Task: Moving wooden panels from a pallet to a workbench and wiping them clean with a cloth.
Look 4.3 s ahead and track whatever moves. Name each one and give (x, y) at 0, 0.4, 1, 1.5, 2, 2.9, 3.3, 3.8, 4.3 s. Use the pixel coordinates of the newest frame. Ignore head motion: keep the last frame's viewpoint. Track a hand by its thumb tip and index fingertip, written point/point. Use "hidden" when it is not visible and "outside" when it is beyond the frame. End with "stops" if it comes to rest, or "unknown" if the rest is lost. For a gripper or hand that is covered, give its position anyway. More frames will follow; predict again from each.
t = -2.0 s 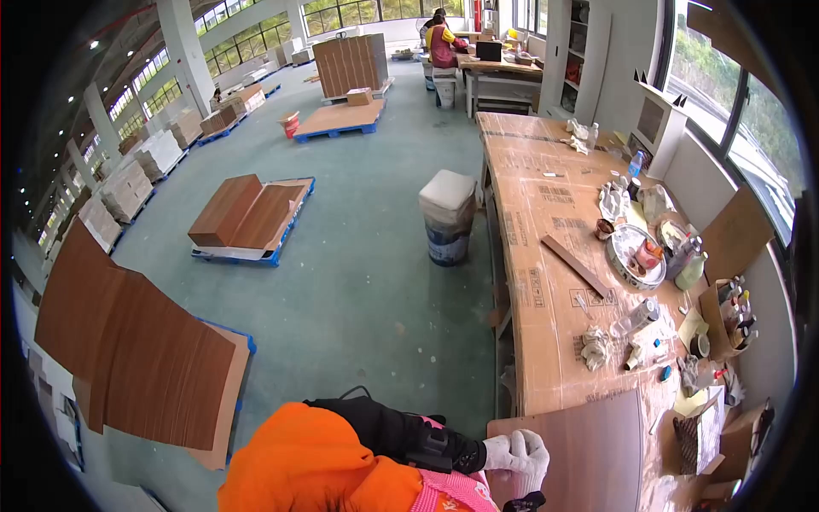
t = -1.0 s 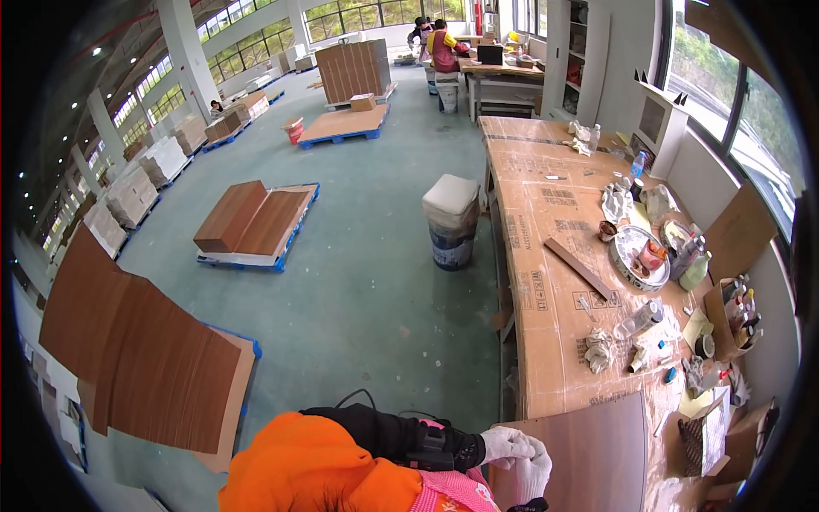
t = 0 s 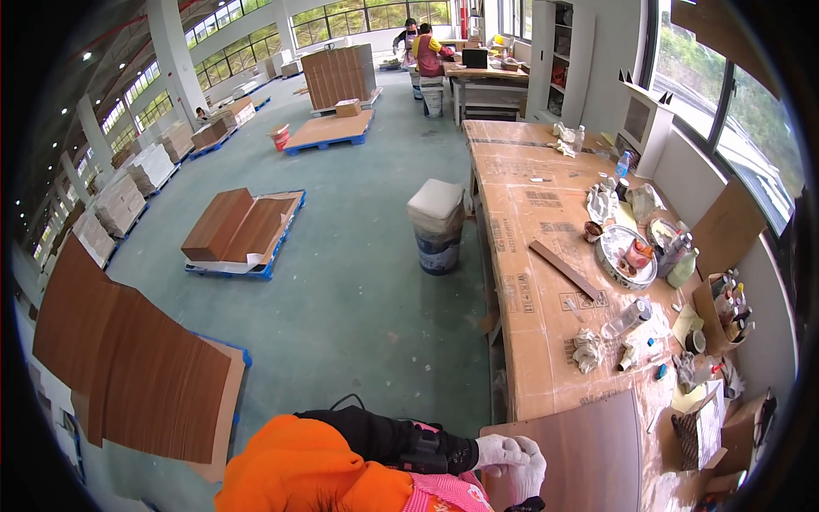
left hand: (524, 460)/(520, 461) (526, 477)/(525, 474) (526, 463)/(521, 466) (523, 483)/(520, 483) (524, 462)/(522, 463) (518, 490)/(518, 488) (525, 493)/(527, 493) (514, 502)/(521, 500) (518, 487)/(521, 484)
right hand: (513, 444)/(514, 440) (514, 449)/(514, 448) (517, 453)/(517, 449) (516, 458)/(520, 454) (522, 470)/(523, 466) (508, 486)/(518, 481) (523, 491)/(524, 487) (523, 487)/(518, 484) (514, 484)/(519, 480)

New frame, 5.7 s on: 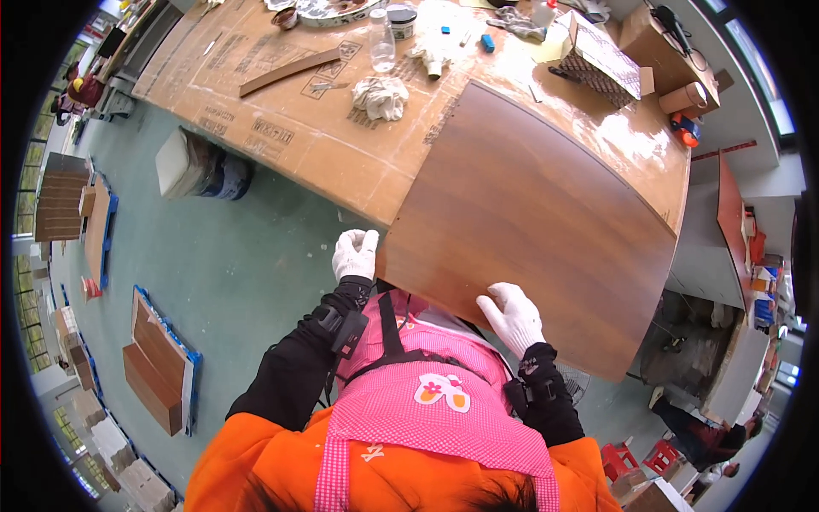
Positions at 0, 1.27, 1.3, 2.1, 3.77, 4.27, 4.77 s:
brown wooden panel: (531, 234) (521, 251) (521, 247) (462, 171) (139, 335) (134, 383) (141, 398)
left hand: (378, 233)/(369, 239) (383, 249)/(387, 270) (381, 246)/(386, 268) (272, 297)/(287, 309) (149, 437)/(157, 430) (149, 459)/(155, 454) (160, 463)/(167, 459)
right hand: (488, 301)/(498, 290) (686, 268)/(674, 279) (686, 265)/(674, 276) (700, 167)/(689, 174) (98, 211)/(104, 190) (96, 273)/(89, 271) (97, 344)/(103, 335)

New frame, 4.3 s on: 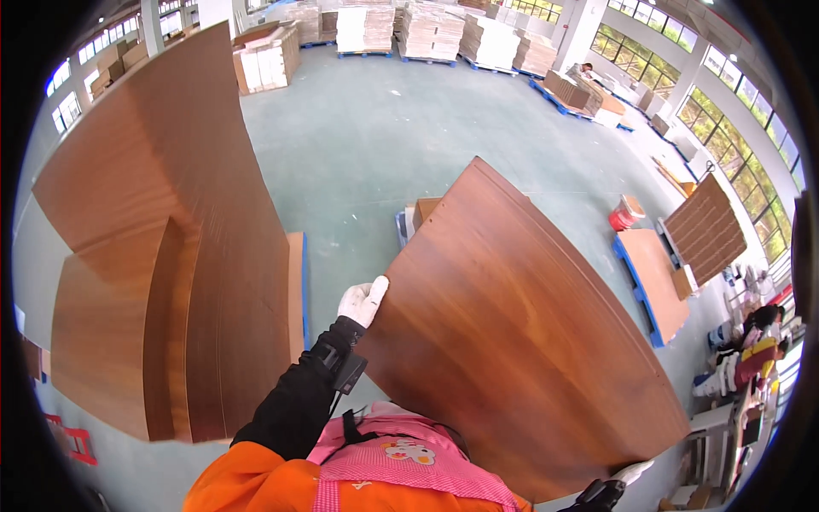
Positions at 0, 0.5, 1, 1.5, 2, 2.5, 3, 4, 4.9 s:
brown wooden panel: (512, 339) (493, 242) (442, 235) (441, 241) (456, 238) (475, 245) (479, 245) (480, 255) (480, 261)
left hand: (384, 282)/(383, 299) (386, 197)/(380, 216) (349, 197)/(342, 218) (353, 230)/(344, 251) (375, 238)/(364, 252) (415, 266)/(402, 272) (427, 260)/(420, 266) (435, 274)/(432, 276) (442, 207)/(436, 208)
right hand: (630, 471)/(646, 461) (613, 348)/(604, 357) (538, 276)/(538, 291) (528, 256)/(530, 266) (521, 254)/(530, 257) (498, 273)/(511, 285) (505, 271)/(520, 283) (509, 291)/(503, 305) (489, 286)/(482, 301)

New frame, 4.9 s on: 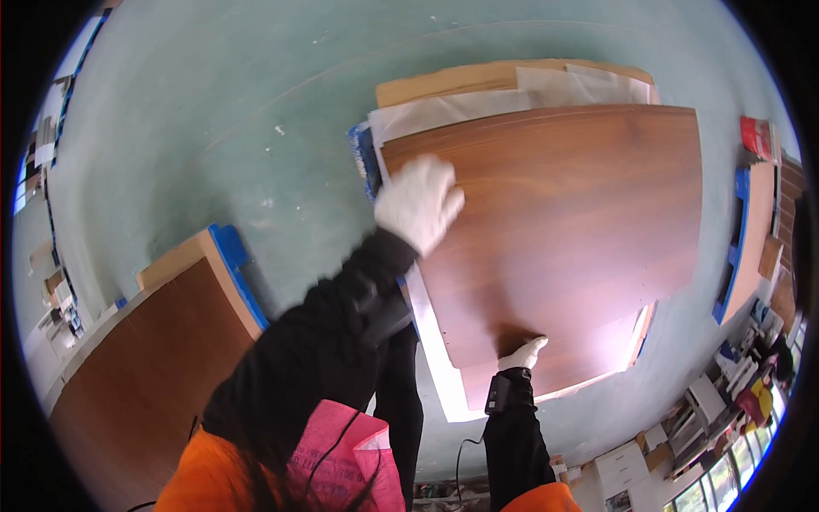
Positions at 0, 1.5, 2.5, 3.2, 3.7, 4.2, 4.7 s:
brown wooden panel: (550, 224) (570, 224) (559, 224) (570, 224) stops
left hand: (459, 195)/(438, 183) (377, 185)/(419, 192) (385, 185)/(394, 186) (382, 194)/(406, 202) (386, 178)/(401, 180) (411, 156)/(390, 176) (425, 188)/(404, 185)
right hand: (544, 333)/(528, 330) (543, 180)/(564, 194) (519, 160)/(548, 193) (526, 166)/(558, 196) (520, 167)/(547, 195) (515, 168)/(552, 198) (514, 171)/(556, 200)

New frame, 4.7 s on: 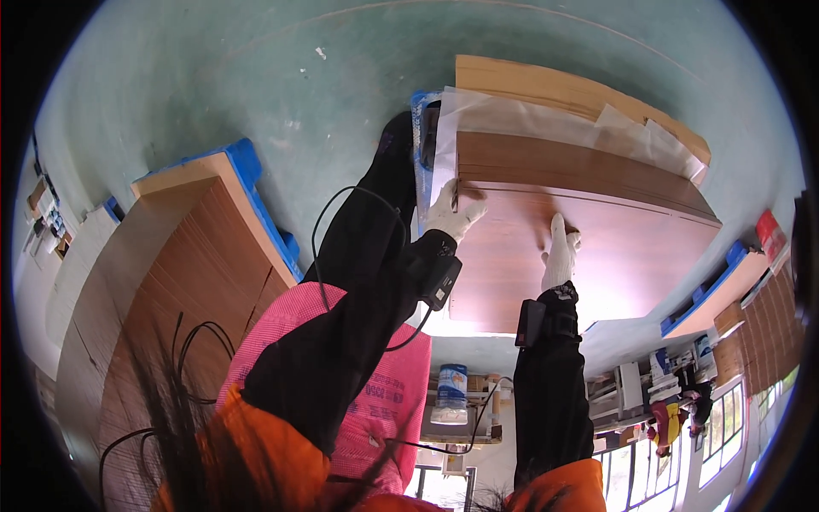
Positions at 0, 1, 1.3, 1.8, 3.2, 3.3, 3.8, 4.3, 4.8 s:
left hand: (480, 200)/(458, 177) (454, 154)/(453, 174) (468, 174)/(452, 187) (451, 195)/(450, 192) (451, 205)/(454, 180) (453, 208)/(455, 180) (394, 286)/(385, 286) (357, 274)/(350, 262) (326, 301)/(324, 276)
right hand: (557, 213)/(575, 233) (558, 216)/(576, 235) (556, 211)/(574, 231) (557, 211)/(577, 233) (549, 208)/(578, 235) (548, 208)/(579, 236) (517, 229)/(524, 224) (386, 327)/(385, 318) (345, 358)/(335, 349)

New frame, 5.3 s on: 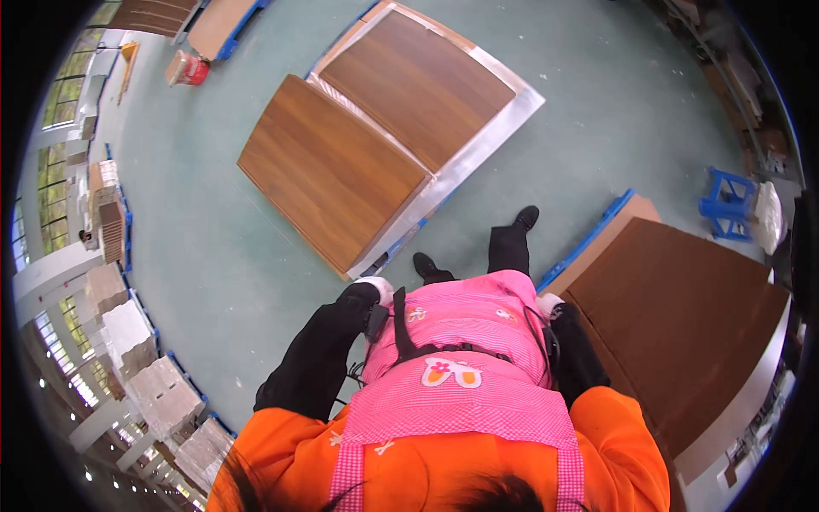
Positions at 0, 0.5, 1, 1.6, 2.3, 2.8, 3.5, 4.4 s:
left hand: (393, 303)/(391, 301) (529, 223)/(520, 225) (552, 200)/(544, 197) (448, 351)/(447, 356) (289, 375)/(299, 373) (212, 271)/(220, 271) (269, 176)/(276, 187) (254, 175)/(261, 183)
right hand: (534, 303)/(537, 308) (610, 235)/(609, 251) (611, 270)/(612, 265) (552, 208)/(561, 217) (358, 306)/(369, 291) (272, 237)/(286, 238) (284, 95)/(299, 97) (320, 73)/(323, 72)

